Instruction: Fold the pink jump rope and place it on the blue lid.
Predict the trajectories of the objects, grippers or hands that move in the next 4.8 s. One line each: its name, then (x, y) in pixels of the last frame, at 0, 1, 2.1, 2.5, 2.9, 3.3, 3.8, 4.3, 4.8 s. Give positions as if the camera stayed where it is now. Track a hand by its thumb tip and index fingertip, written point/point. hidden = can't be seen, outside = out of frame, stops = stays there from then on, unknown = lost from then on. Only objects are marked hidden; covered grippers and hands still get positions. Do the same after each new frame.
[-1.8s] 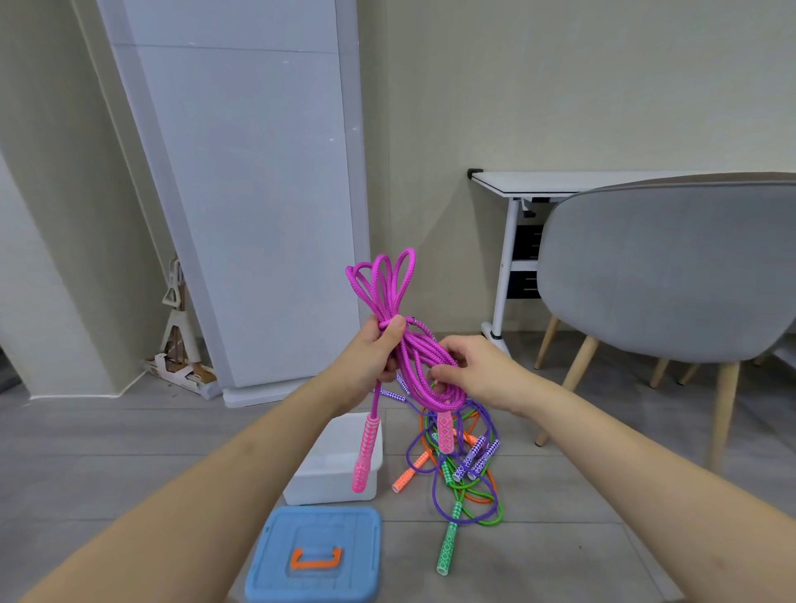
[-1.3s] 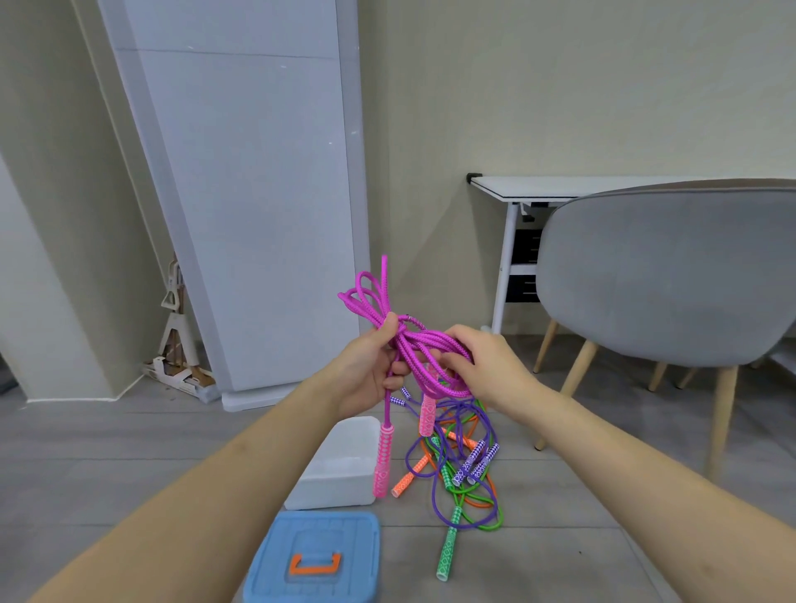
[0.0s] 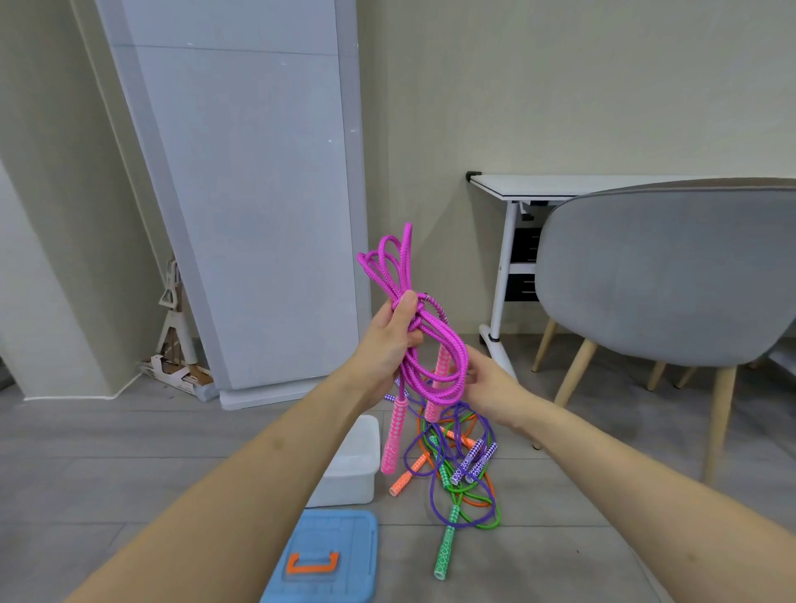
pink jump rope: (417, 329) (422, 344) (422, 347) (424, 353) (429, 355) (436, 354) (452, 374) (458, 349) (466, 346)
left hand: (414, 294)/(415, 316) (423, 313)/(431, 330) (407, 303)/(416, 315) (415, 305)/(424, 324) (425, 305)/(436, 332) (420, 301)/(453, 351) (465, 339)/(468, 355) (476, 377)/(453, 332) (442, 423)/(447, 385)
right hand: (441, 390)/(435, 362) (451, 329)/(465, 306) (428, 330)/(430, 375) (436, 341)/(433, 338) (436, 335)/(431, 326) (446, 286)/(431, 321) (432, 295)/(433, 319) (449, 279)/(464, 309) (469, 276)/(482, 304)

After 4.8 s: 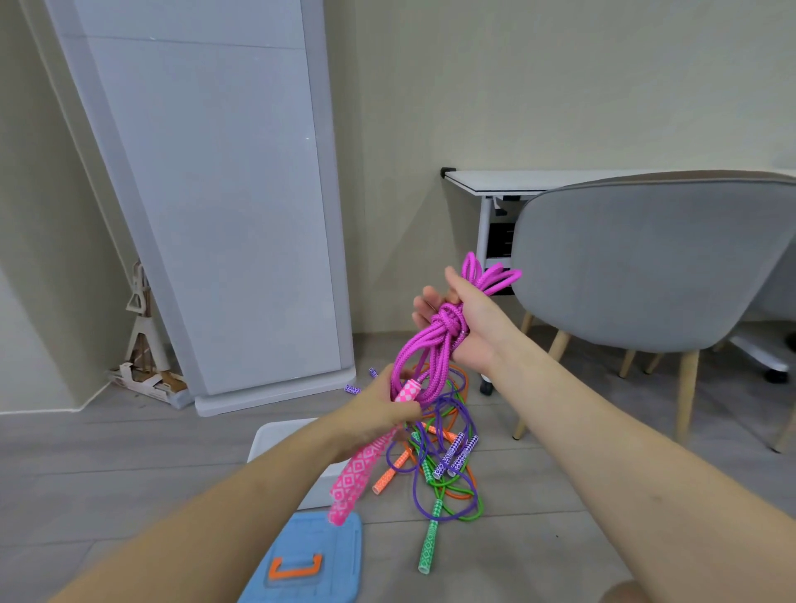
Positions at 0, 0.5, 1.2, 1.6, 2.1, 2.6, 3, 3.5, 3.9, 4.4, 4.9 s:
pink jump rope: (439, 342) (452, 342) (444, 326) (457, 333) (449, 349) (470, 339) (466, 340) (461, 343) (472, 345) (460, 332) (445, 363)
left hand: (418, 419)/(422, 381) (396, 428)/(403, 415) (412, 417)/(411, 377) (402, 387)/(401, 361) (410, 367)/(404, 381) (431, 393)/(412, 409) (454, 412)/(439, 426) (426, 416)/(429, 390) (427, 431)/(433, 406) (415, 389)/(411, 378) (394, 439)/(391, 426)
right hand: (440, 271)/(453, 299) (468, 279)/(480, 301) (458, 275)/(452, 292) (466, 284)/(465, 294) (458, 297)/(458, 320) (497, 273)/(491, 300) (496, 265)/(489, 297) (460, 283)/(473, 297) (470, 293)/(490, 304) (497, 263)/(486, 276) (487, 303)/(494, 304)

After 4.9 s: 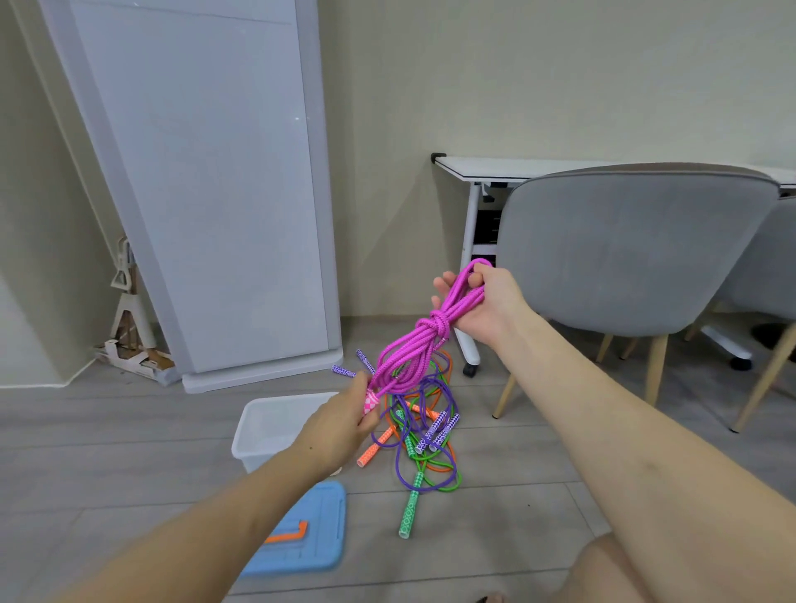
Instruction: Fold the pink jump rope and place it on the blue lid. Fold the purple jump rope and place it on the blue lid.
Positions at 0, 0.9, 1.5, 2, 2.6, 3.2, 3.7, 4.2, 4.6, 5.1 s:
pink jump rope: (425, 336) (327, 474) (318, 564) (303, 552) (292, 532) (290, 546) stops
purple jump rope: (425, 413) (425, 413) (425, 413) (425, 413) (425, 413) (425, 413) (414, 406) (412, 375) (418, 376) (410, 406)
left hand: (377, 407)/(374, 396) (306, 569)/(306, 540) outside outside (300, 547)/(293, 531) (375, 478)/(374, 472) (374, 462)/(373, 457) (359, 384)/(358, 381) (408, 371)/(411, 350) (375, 317)/(380, 322)
right hand: (467, 282)/(473, 282) (311, 451)/(313, 446) (302, 532)/(308, 526) (298, 533)/(311, 516) (353, 507)/(347, 503) (432, 455)/(431, 449) (432, 428)/(428, 426) (435, 331)/(427, 330) (429, 317)/(415, 323) (431, 346)/(434, 320)

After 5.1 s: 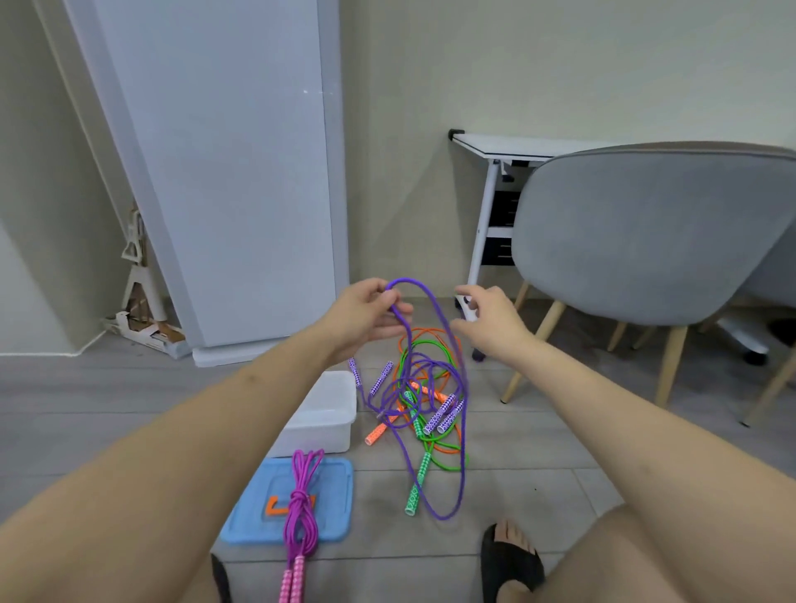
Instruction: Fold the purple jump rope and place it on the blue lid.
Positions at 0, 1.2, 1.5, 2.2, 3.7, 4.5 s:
purple jump rope: (423, 385) (420, 395) (413, 389) (416, 412) (411, 438) (420, 407)
left hand: (395, 293)/(400, 298) (398, 276)/(404, 281) (393, 253)/(405, 259) (424, 336)/(426, 352) (385, 354)/(391, 321) (367, 286)/(382, 298)
right hand: (450, 325)/(454, 299) (432, 336)/(454, 338) (422, 330)/(421, 341) (470, 266)/(461, 278) (420, 349)/(406, 316) (464, 287)/(457, 304)

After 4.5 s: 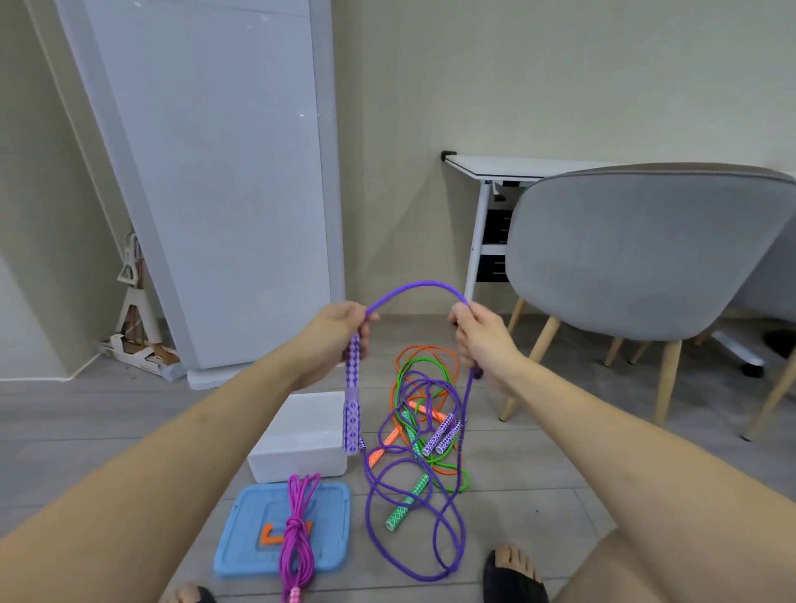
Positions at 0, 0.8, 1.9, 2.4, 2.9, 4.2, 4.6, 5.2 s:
purple jump rope: (417, 429) (414, 426) (403, 421) (409, 425) (404, 422) (396, 405) (389, 400) (382, 399)
left hand: (361, 309)/(376, 321) (355, 318)/(371, 329) (373, 307)/(393, 314) (325, 292)/(345, 290) (359, 314)/(378, 314) (381, 311)/(399, 316) (331, 294)/(345, 293) (319, 293)/(335, 294)
right hand: (457, 308)/(451, 325) (460, 330)/(439, 318) (417, 311)/(412, 295) (454, 334)/(450, 334) (413, 308)/(406, 296) (388, 315)/(390, 308) (391, 336)/(393, 331) (432, 350)/(429, 352)

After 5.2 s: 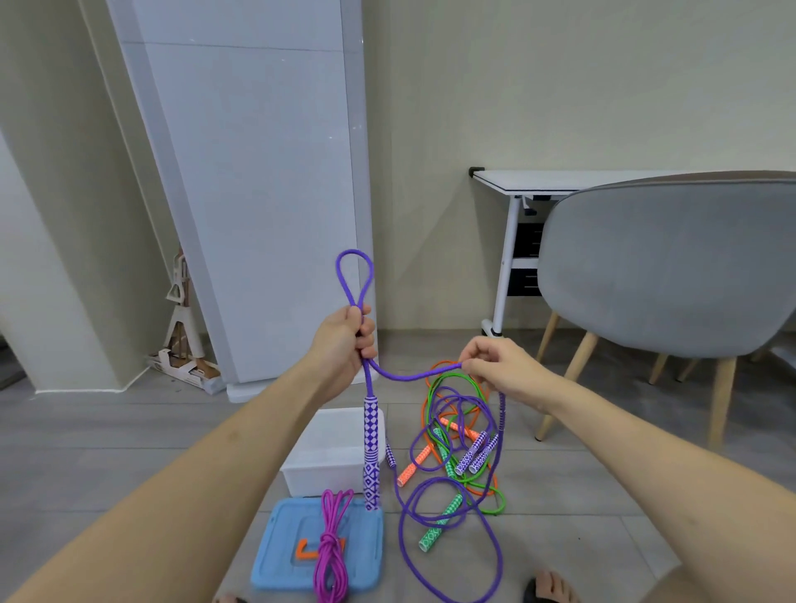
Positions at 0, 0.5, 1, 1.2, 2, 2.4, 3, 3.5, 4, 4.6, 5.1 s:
purple jump rope: (417, 416) (424, 415) (425, 413) (420, 414) (427, 425) (419, 424) (396, 390) (412, 392) (412, 394) (405, 392) (385, 381)
left hand: (355, 312)/(370, 313) (402, 335)/(418, 341) (421, 347)/(435, 354) (415, 347)/(424, 353) (428, 360)/(443, 366) (431, 365)/(435, 376) (375, 315)/(386, 319) (402, 323)/(416, 327) (402, 316)/(418, 319) (404, 319)/(418, 327) (342, 299)/(350, 306)
right hand: (466, 368)/(463, 370) (436, 346)/(432, 347) (429, 355)/(438, 347) (443, 359)/(445, 351) (446, 346)/(444, 348) (443, 358)/(446, 355) (489, 333)/(482, 326) (437, 322)/(436, 312) (423, 329)/(423, 326) (413, 339)/(414, 334) (445, 388)/(442, 402)

